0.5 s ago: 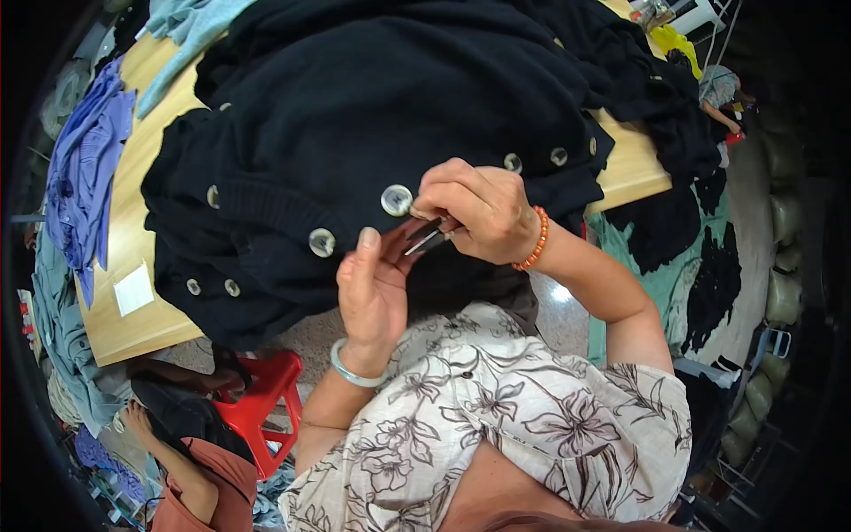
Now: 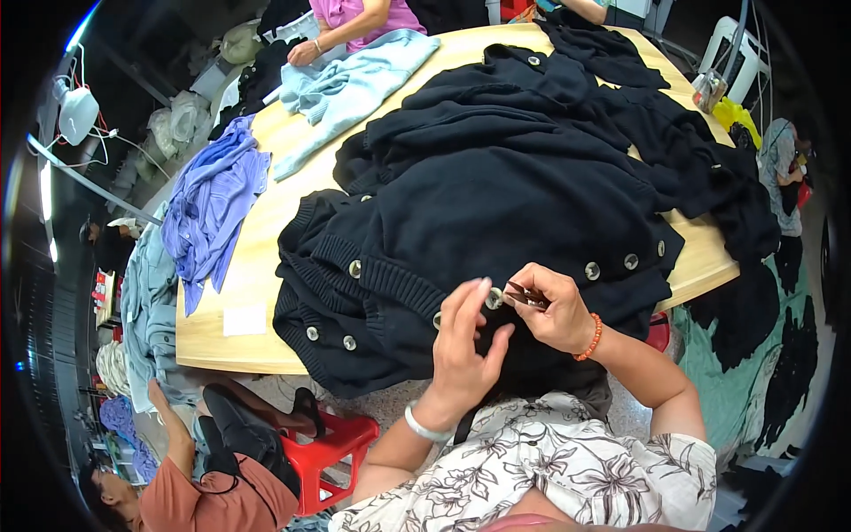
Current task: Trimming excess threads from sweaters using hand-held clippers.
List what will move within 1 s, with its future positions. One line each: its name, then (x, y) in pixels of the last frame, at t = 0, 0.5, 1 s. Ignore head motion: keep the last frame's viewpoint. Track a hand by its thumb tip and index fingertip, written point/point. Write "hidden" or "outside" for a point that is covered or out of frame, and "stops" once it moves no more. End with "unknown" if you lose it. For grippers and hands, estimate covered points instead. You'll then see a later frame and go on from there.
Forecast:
metal thread clippers: (529, 297) (498, 291) (493, 305)
left hand: (503, 327)/(490, 285) (478, 293)/(484, 273) (478, 302)/(484, 275)
right hand: (516, 300)/(517, 293) (506, 284)/(501, 278) (507, 291)/(500, 286)

